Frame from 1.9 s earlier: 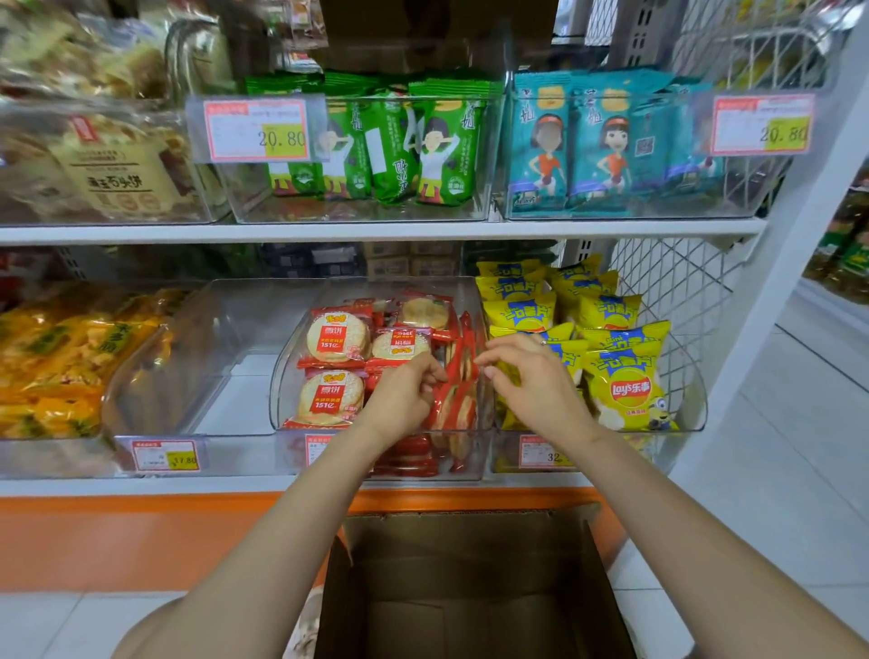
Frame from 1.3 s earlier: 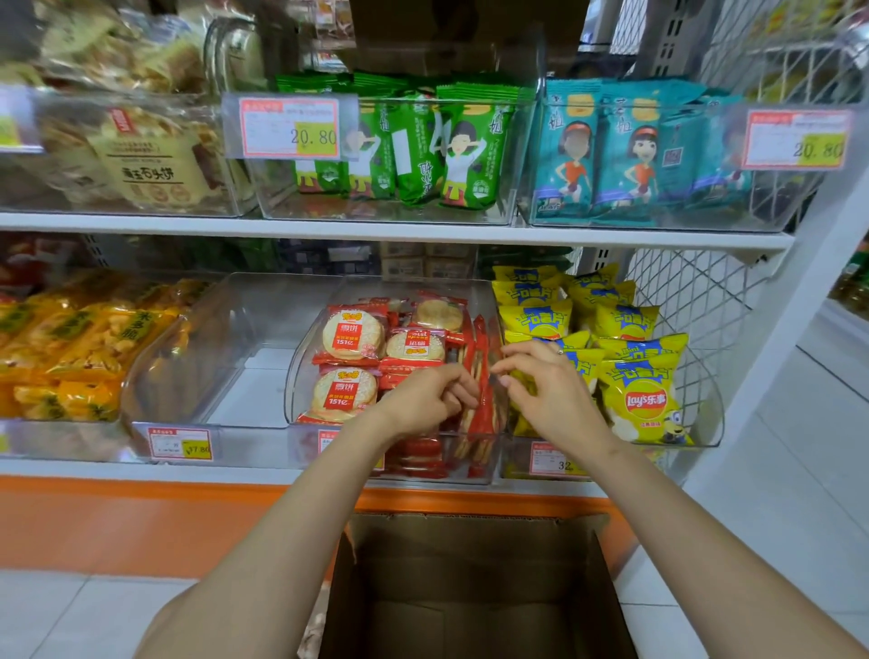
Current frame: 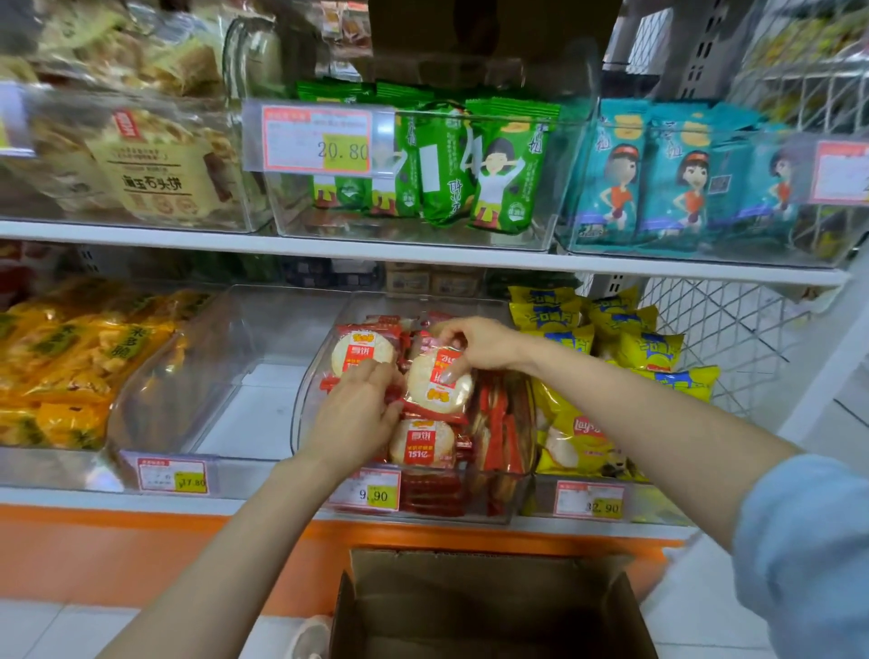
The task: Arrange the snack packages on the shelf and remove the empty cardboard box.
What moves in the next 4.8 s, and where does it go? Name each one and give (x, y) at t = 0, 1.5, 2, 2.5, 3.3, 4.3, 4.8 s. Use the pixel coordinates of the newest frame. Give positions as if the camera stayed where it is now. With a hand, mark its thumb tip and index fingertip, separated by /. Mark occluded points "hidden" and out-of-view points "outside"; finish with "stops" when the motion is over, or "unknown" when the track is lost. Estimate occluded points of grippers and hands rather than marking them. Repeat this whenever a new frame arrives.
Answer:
red and white rice cracker packet: hidden (454, 339) (435, 337) (455, 313) (484, 306) (489, 320) (475, 344)
left hand: (400, 390)/(404, 373) (445, 393)/(448, 358) (444, 391)/(446, 359) (460, 358)/(438, 307) (449, 362)/(434, 343) (463, 362)/(465, 346) (456, 368)/(450, 342)
right hand: (440, 382)/(439, 354) (475, 337)/(464, 315) (439, 361)/(426, 314) (459, 318)/(450, 302) (488, 307)/(479, 289) (505, 306)/(482, 312) (492, 329)/(466, 336)

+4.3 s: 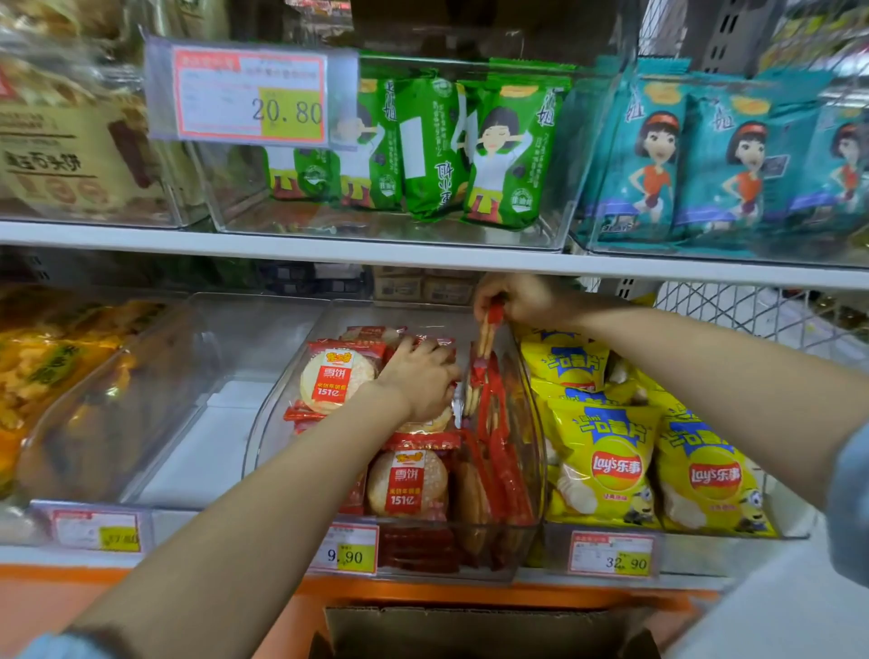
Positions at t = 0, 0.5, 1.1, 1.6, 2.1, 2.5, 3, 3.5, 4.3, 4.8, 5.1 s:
red and white rice cracker packet: (487, 333) (471, 359) (465, 385) (465, 385) hidden hidden hidden hidden hidden hidden hidden
red and white rice cracker packet: (436, 356) (436, 356) (431, 358) (447, 337) (486, 352) (471, 394) (475, 411) (475, 408) (471, 410) stops
left hand: (457, 381)/(460, 362) (449, 388)/(442, 357) (416, 375)/(423, 353) (434, 333)/(426, 316) (445, 419)/(440, 386) (444, 417)/(465, 374) (438, 421)/(472, 393) (393, 426)/(405, 409) (408, 427)/(419, 409) (413, 435)/(423, 419) (408, 432)/(417, 412)
right hand: (505, 315)/(479, 323) (491, 342)/(460, 350) (487, 350)/(459, 356) (440, 352)/(436, 328) (497, 322)/(481, 333) (492, 385)/(462, 381) (486, 397)/(465, 384) (483, 415)/(461, 389) (473, 424)/(453, 401) (462, 433)/(457, 396) (464, 432)/(454, 408)

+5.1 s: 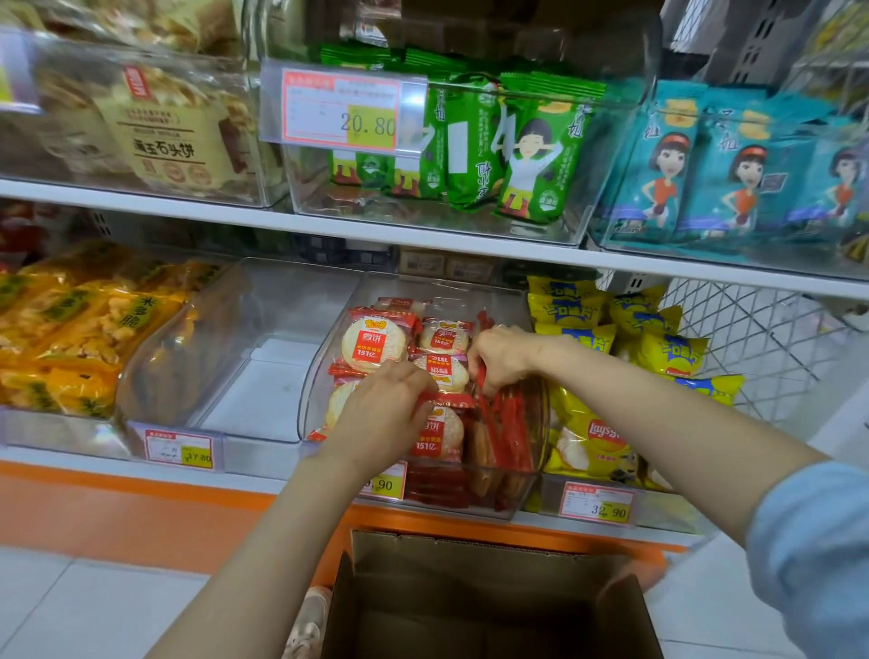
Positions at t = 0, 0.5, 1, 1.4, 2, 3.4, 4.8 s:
red and white rice cracker packet: (373, 344) (373, 344) (375, 341) (378, 339) (451, 324) hidden (449, 322)
left hand: (434, 390)/(441, 375) (431, 388)/(435, 374) (374, 375)/(377, 355) (381, 374)/(385, 343) (417, 391)/(421, 357) (400, 390)/(401, 363) (406, 398)/(398, 365)
right hand: (479, 397)/(471, 375) (484, 396)/(468, 344) (389, 336)/(400, 313) (390, 336)/(406, 319) (465, 318)/(469, 315) (396, 341)/(400, 327) (452, 340)/(464, 315)

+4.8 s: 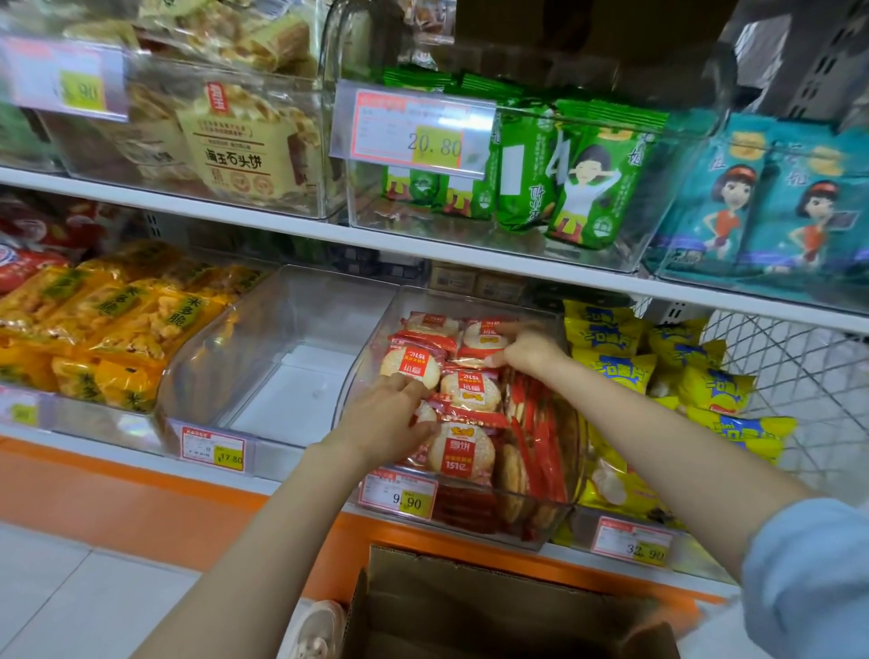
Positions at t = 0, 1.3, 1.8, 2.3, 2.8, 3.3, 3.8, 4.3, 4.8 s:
left hand: (438, 415)/(430, 380) (443, 410)/(434, 379) (446, 409)/(436, 377) (447, 413)/(438, 381) (442, 402)/(438, 370) (438, 409)/(431, 378) (431, 428)/(425, 380) (412, 429)/(418, 382) (407, 453)/(425, 396)
right hand: (485, 359)/(497, 335) (482, 341)/(484, 313) (486, 328)/(499, 318) (492, 361)/(502, 341) (461, 338)/(453, 314) (435, 363)/(419, 352) (442, 353)/(431, 345) (491, 393)/(480, 383) (530, 482)/(513, 479)

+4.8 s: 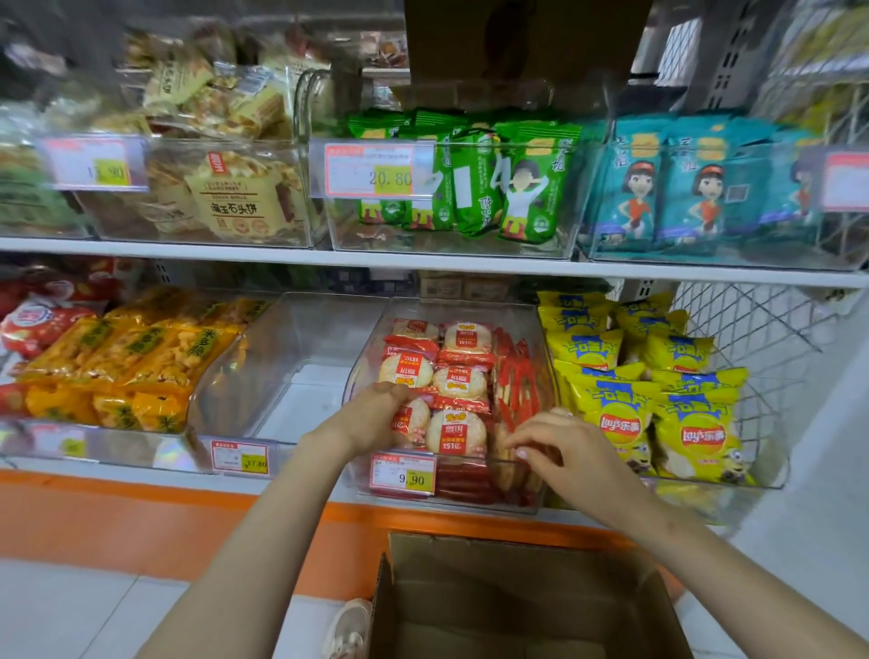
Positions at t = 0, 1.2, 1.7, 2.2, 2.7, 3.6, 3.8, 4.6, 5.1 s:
left hand: (409, 440)/(420, 390) (436, 395)/(440, 379) (527, 432)/(522, 412) (521, 417)/(522, 400) (587, 426)/(574, 397) (640, 426)/(625, 367) (660, 401)/(627, 350) (584, 113)/(575, 72) (681, 96)/(676, 69)
right hand: (513, 448)/(498, 447) (579, 416)/(557, 411) (632, 419)/(612, 417) (603, 434)/(595, 389) (602, 433)/(592, 388) (660, 423)/(666, 378) (669, 411)/(661, 374) (760, 100)/(733, 87) (722, 137)/(706, 115)

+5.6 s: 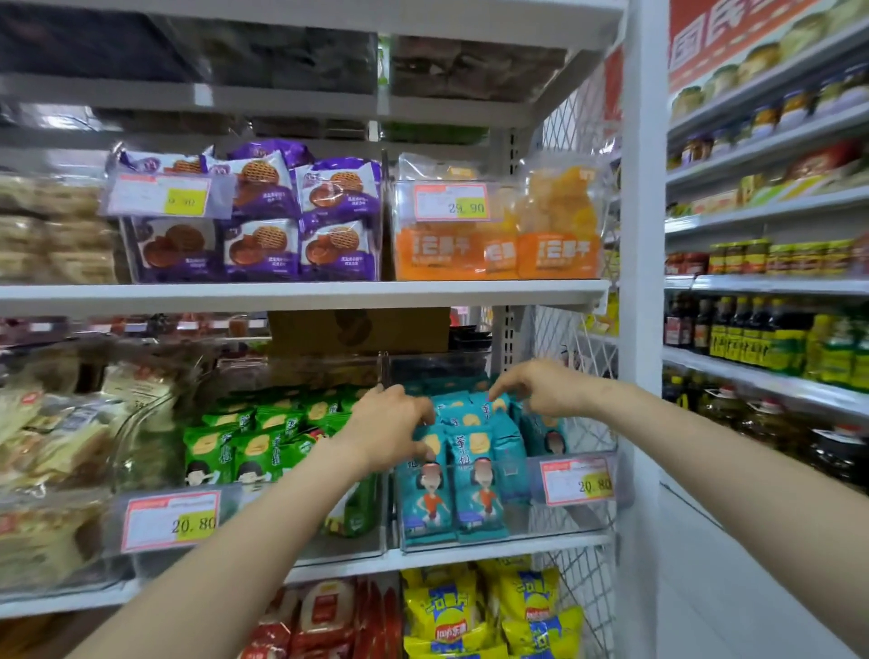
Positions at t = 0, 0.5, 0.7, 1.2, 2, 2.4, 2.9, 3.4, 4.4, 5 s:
teal snack packet with cartoon girl: (505, 438) (508, 449) (518, 451) (508, 448) (513, 448) (512, 455) (512, 455) (512, 455) (508, 451) (512, 445)
left hand: (438, 448)/(434, 411) (488, 445)/(478, 404) (487, 455)/(470, 422) (478, 475)/(466, 423) (504, 457)/(498, 400) (561, 451)/(541, 414) (562, 458)/(542, 432) (564, 432)/(546, 397) (516, 446)/(493, 409) (509, 446)/(499, 396)
right hand: (525, 408)/(487, 396) (518, 453)/(494, 419) (505, 438)/(510, 410) (502, 442)/(498, 402) (549, 454)/(530, 412) (579, 438)/(555, 414) (632, 472)/(578, 441) (620, 467)/(575, 435) (543, 422)/(525, 419) (555, 430)/(536, 435)

